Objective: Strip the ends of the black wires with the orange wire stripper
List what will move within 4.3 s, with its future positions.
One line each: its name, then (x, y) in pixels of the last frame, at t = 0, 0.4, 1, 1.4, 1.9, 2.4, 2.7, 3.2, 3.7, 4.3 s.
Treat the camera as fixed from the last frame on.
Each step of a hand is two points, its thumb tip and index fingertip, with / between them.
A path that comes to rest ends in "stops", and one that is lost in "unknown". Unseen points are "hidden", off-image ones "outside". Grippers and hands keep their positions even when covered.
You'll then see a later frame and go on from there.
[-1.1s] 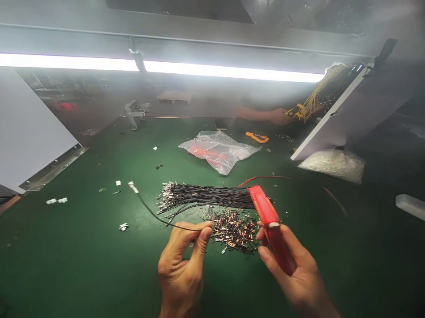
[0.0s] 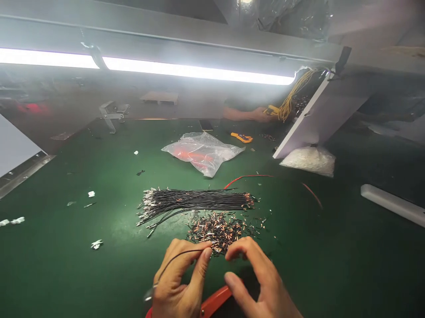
single black wire: (176, 256) (212, 281) (199, 300) (208, 279) (218, 257) (210, 235) (200, 223) (200, 215) (204, 216) (197, 216)
left hand: (208, 256)/(213, 251) (219, 267)/(226, 254) (217, 266)/(228, 258) (223, 277)/(232, 277) (218, 268)/(221, 286) (216, 266)/(218, 274) (204, 255)/(207, 267) (208, 256)/(205, 265) (216, 264)/(209, 265) (214, 259)/(203, 257)
right hand: (229, 275)/(226, 268) (223, 265)/(216, 274) (227, 253)/(221, 258) (233, 246)/(226, 251) (227, 249)/(219, 253) (223, 265)/(217, 277) (221, 282)/(217, 294) (207, 300)/(215, 304) (209, 298)/(215, 302) (210, 307)/(217, 300)

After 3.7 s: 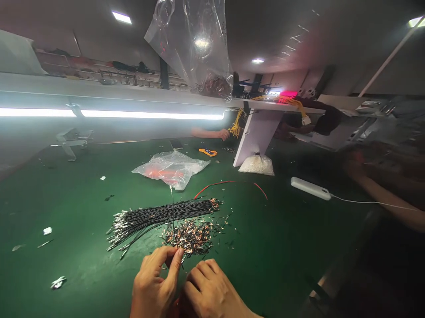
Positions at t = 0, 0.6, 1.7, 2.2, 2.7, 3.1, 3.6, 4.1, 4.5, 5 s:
orange wire stripper: (175, 309) (175, 309) (183, 223) (188, 227) (190, 228) (186, 241) (191, 229) (194, 224) (187, 248) (185, 250)
single black wire: (173, 221) (167, 221) (95, 235) (124, 240) (101, 293) (110, 299) (107, 299) (105, 299) (102, 299) (136, 300)
left hand: (183, 254)/(180, 260) (180, 248)/(174, 255) (132, 235)/(131, 235) (139, 236)/(134, 242) (146, 250)/(151, 248) (148, 258)/(152, 259) (192, 270)/(198, 277) (161, 260)/(165, 260) (150, 255)/(157, 263) (161, 263)/(167, 271)
right hand: (182, 289)/(188, 293) (183, 296)/(190, 290) (195, 243)/(187, 238) (195, 255)/(182, 247) (194, 260)/(181, 244) (194, 273)/(172, 266) (196, 283)/(176, 247) (196, 273)/(186, 251) (186, 293)/(169, 275) (181, 294)/(160, 301)

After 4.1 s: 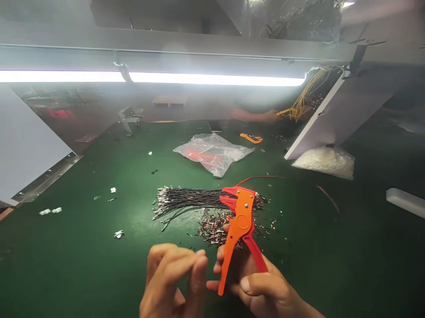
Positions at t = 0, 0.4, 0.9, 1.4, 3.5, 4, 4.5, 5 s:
orange wire stripper: (242, 225) (233, 253) (232, 256) (232, 255) hidden (250, 226) (258, 223) (261, 219)
single black wire: (147, 287) (146, 284) (178, 300) (192, 306) (185, 282) (191, 276) (192, 290) (202, 289)
left hand: (205, 261)/(211, 266) (193, 250)/(199, 262) (204, 263)/(212, 279) (205, 262)/(214, 275) (211, 256)/(219, 276) (229, 260)/(236, 272) (231, 265)/(237, 267) (221, 262)/(229, 275)
right hand: (246, 290)/(231, 256) (235, 316)/(210, 274) outside/(201, 304) (231, 317)/(223, 316) unknown

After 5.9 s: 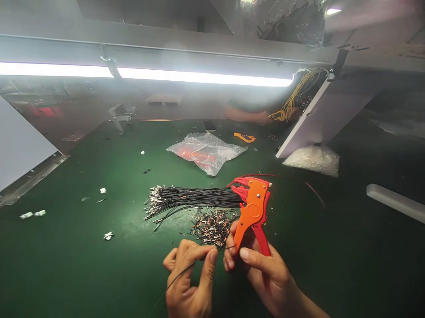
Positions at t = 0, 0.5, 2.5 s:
orange wire stripper: (252, 215) (251, 223) hidden
single black wire: (186, 269) (140, 248) (113, 249)
left hand: (212, 249)/(214, 253) (181, 229)/(177, 226) (168, 235)/(178, 245)
right hand: (244, 252)/(236, 235) (255, 284)/(230, 251) unknown

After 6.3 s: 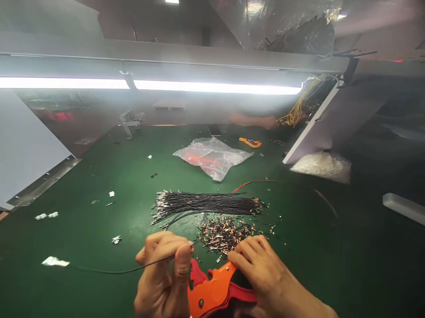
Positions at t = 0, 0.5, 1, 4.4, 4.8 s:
orange wire stripper: (216, 292) (226, 288) stops
single black wire: (126, 271) (187, 270) (207, 294) (181, 276) (172, 269)
left hand: (184, 243)/(195, 253) (221, 249)/(229, 255) (224, 259)/(233, 261) (225, 259)/(223, 277) (216, 254)/(215, 267)
right hand: (229, 307)/(230, 264) (228, 281)/(221, 264) (250, 258)/(242, 247) (244, 251)/(233, 255) (244, 255)/(236, 254)

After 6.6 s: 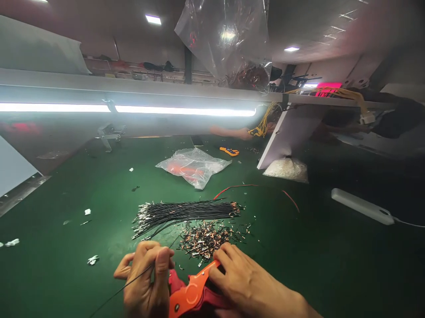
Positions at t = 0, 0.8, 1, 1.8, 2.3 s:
orange wire stripper: (195, 293) (227, 240) (224, 254) (219, 254) (217, 258)
single black wire: (131, 282) (132, 290) (123, 282) (141, 310) (167, 314)
left hand: (164, 252)/(172, 263) (161, 256)/(178, 270) (154, 253)/(172, 270) (167, 267)/(176, 286) (179, 270)/(185, 298)
right hand: (216, 313)/(214, 278) (235, 298)/(213, 267) (227, 308)/(212, 297) (233, 312)/(208, 273) outside/(204, 285)

